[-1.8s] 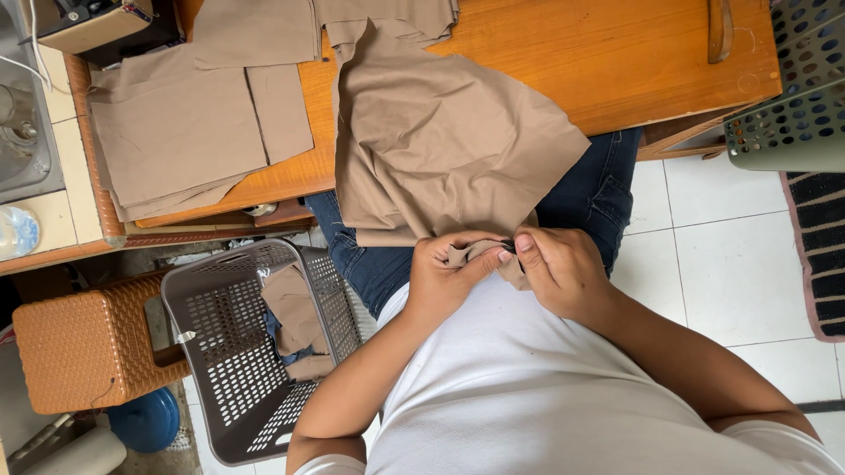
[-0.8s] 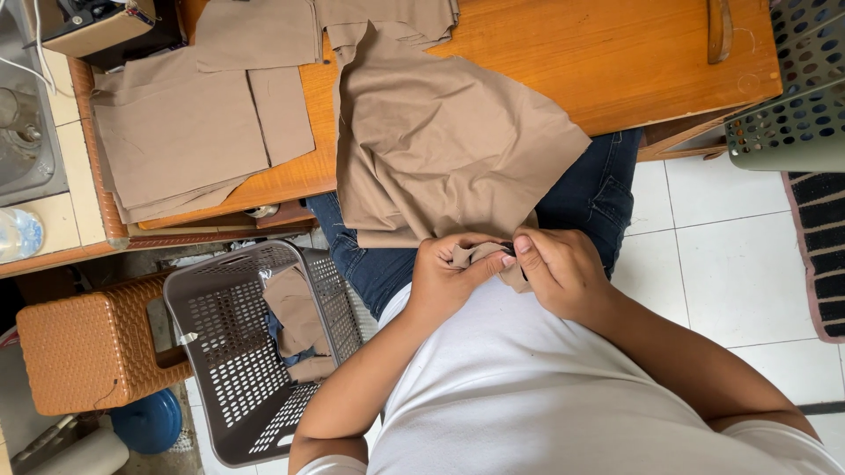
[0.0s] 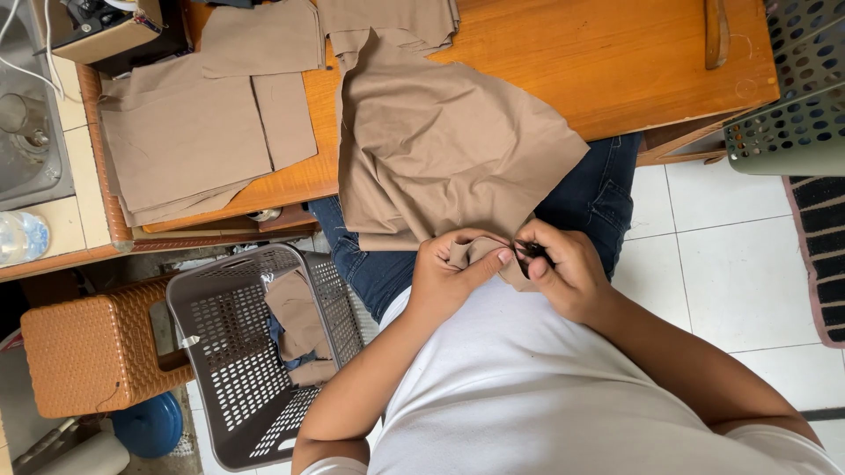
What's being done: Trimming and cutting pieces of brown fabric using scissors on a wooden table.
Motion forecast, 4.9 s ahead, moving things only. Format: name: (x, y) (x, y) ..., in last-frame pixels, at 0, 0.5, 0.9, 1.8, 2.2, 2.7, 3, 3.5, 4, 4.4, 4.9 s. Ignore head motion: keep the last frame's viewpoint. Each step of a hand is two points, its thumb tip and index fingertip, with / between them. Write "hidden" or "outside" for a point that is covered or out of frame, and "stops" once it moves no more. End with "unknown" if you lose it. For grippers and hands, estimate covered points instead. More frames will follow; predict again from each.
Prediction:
small black thread snips: (531, 251) (566, 254) (574, 253) (510, 256) stops
left hand: (514, 254)/(509, 241) (481, 254)/(477, 255) (470, 241)/(482, 247) (501, 266)/(496, 255) (501, 266)/(497, 255) (500, 265)/(496, 254) (500, 263)/(496, 252) (501, 260)/(497, 251) (504, 263)/(500, 252) (502, 264)/(499, 251) (498, 257)/(494, 248)
right hand: (526, 255)/(518, 261) (533, 253)/(532, 266) (540, 255)/(546, 257) (529, 245)/(517, 275) (526, 251)/(502, 264) (522, 249)/(503, 260) (522, 248)/(503, 261) (520, 246)/(505, 263) (516, 245)/(507, 269) (518, 245)/(501, 253) (526, 244)/(499, 250)

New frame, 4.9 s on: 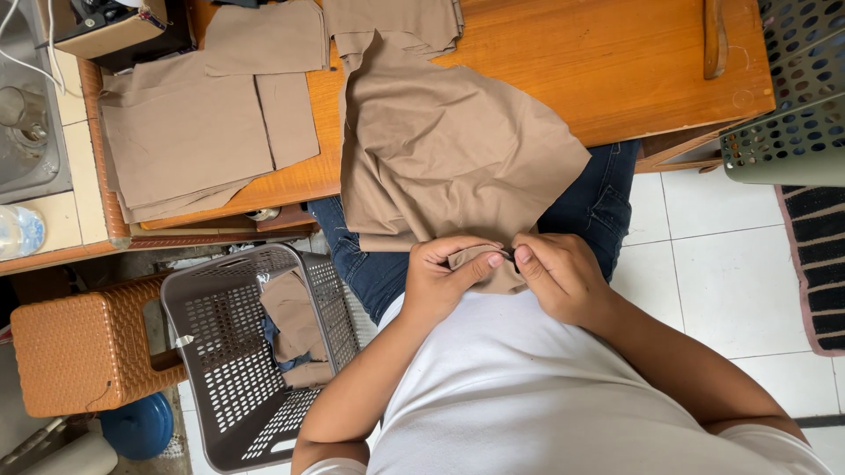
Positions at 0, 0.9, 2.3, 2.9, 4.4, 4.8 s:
small black thread snips: (512, 255) (549, 216) (505, 256) (510, 248) (502, 250) (500, 248)
right hand: (530, 246)/(503, 252) (563, 202)/(548, 243) (525, 245)/(505, 265) (527, 235)/(515, 267) (520, 242)/(498, 252) (518, 240)/(494, 251)

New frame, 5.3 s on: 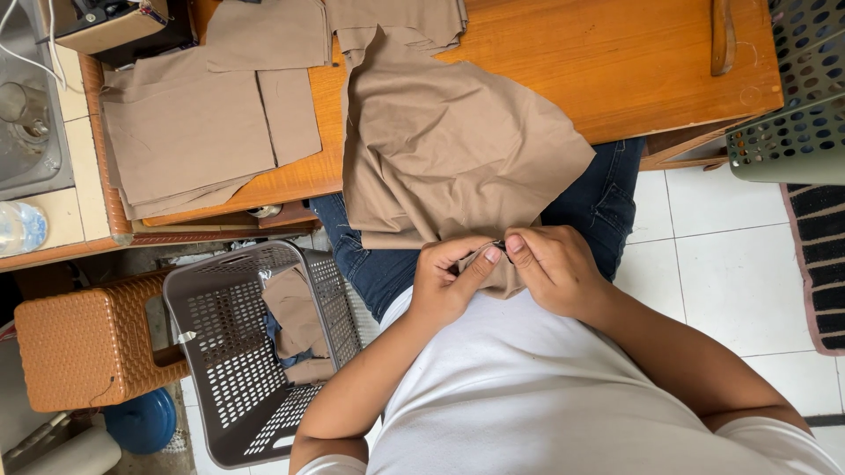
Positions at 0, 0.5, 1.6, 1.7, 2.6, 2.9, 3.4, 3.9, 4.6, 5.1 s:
small black thread snips: (502, 244) (511, 245) (499, 253) (500, 253) (498, 254) (498, 254) (500, 253) (498, 251) (498, 253) (525, 239)
left hand: (498, 245)/(505, 252) (496, 253)/(502, 263) (503, 263)/(508, 270) (504, 261)/(509, 269) (504, 265)/(509, 272) (506, 263)/(509, 272) (509, 263)/(513, 274) (507, 260)/(509, 271) (508, 262)/(510, 273) (505, 245)/(515, 258)
right hand: (519, 237)/(501, 255) (526, 228)/(523, 270) (510, 238)/(521, 271) (512, 239)/(520, 272) (512, 239)/(514, 269) (512, 237)/(520, 271) (509, 234)/(532, 271) (506, 230)/(531, 271) (507, 231)/(531, 271) (537, 233)/(520, 254)

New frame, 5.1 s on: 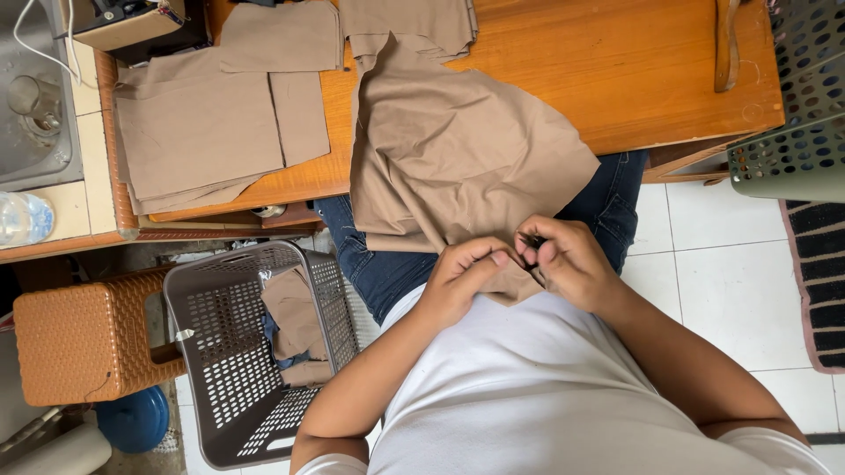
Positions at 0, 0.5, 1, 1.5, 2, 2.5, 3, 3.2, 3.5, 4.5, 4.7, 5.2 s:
large crumpled brown fabric piece: (461, 164) (463, 164) (463, 150) (435, 116) (439, 122) (424, 132) (423, 155) (421, 159) (423, 154) (440, 150) stops
small black thread snips: (531, 243) (578, 284) (603, 272) (565, 194) (581, 184) (582, 240) (571, 235) (573, 238) (555, 262) (534, 240) (542, 245) (520, 236)
left hand: (511, 248)/(520, 262) (505, 171)/(505, 143) (461, 109)/(455, 107) (406, 42)/(385, 15) (533, 195)/(539, 181) (494, 160)/(493, 163) (466, 232)/(459, 221) (457, 217)/(464, 224) (500, 259)/(460, 238) (513, 251)/(452, 269) (514, 244)/(455, 270) (507, 241)/(458, 272)
right hand: (543, 237)/(524, 258) (534, 295)/(543, 295) (567, 278)/(576, 280) (547, 194)/(544, 193) (567, 175)/(566, 178) (567, 234)/(566, 234) (544, 236)/(548, 234) (544, 237)/(546, 238) (523, 262)/(522, 262) (543, 255)/(512, 217) (562, 215)/(552, 240) (542, 199)/(554, 238)

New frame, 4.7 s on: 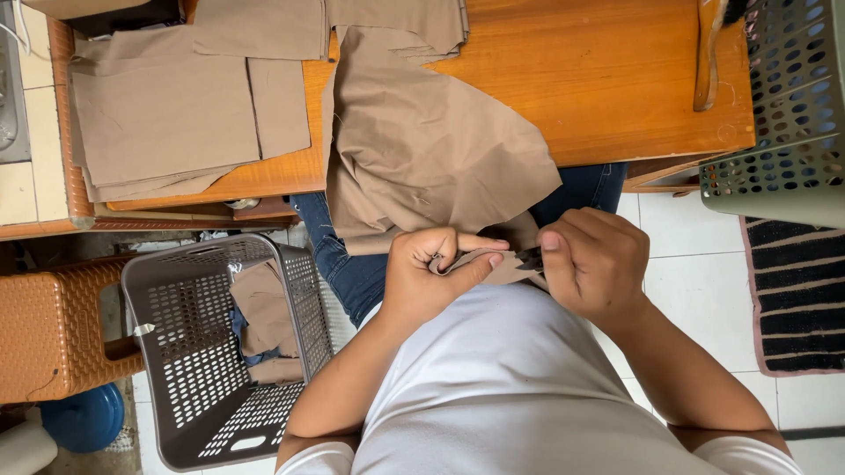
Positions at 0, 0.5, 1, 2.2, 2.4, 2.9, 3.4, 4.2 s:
small black thread snips: (529, 259) (508, 248) (507, 248) (506, 246) (506, 247) (502, 246) stops
right hand: (552, 230)/(539, 253) (534, 213)/(542, 251) (538, 209)/(546, 255) (537, 205)/(552, 260) (532, 207)/(548, 261) (527, 207)/(544, 258) (529, 209)/(547, 259) (523, 211)/(540, 260)

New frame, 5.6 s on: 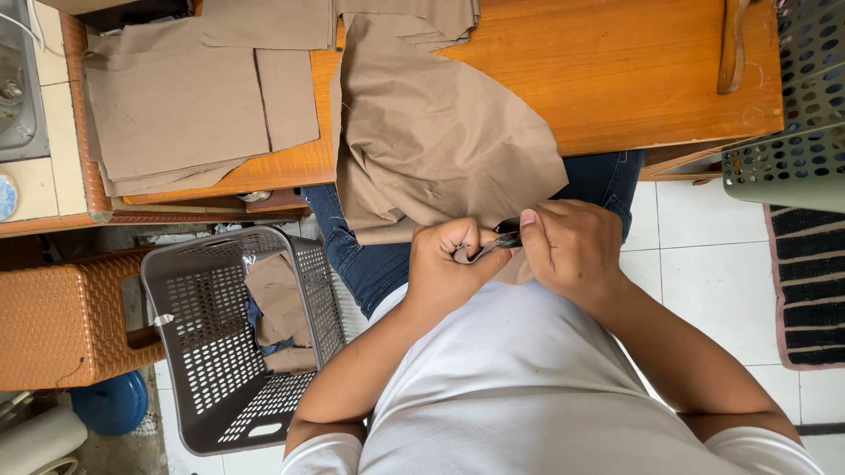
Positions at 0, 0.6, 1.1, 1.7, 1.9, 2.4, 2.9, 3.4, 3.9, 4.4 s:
small black thread snips: (510, 237) (507, 239) (545, 236) (591, 220) (590, 223) (534, 230) (522, 236) (516, 240) stops
left hand: (506, 248)/(466, 264) (508, 252)/(467, 268) (519, 246)/(467, 264) (501, 225)/(501, 217) (501, 225)/(497, 224) (517, 243)/(509, 222) (520, 251)/(513, 235) (516, 248)/(511, 237) stops
right hand: (534, 203)/(554, 253) (531, 206)/(550, 255) (502, 260)/(518, 233) (542, 219)/(541, 214) (542, 234)/(543, 214) (554, 190)/(554, 235) (540, 194)/(566, 245) (529, 199)/(558, 247) (528, 200)/(560, 248) (532, 200)/(565, 248)

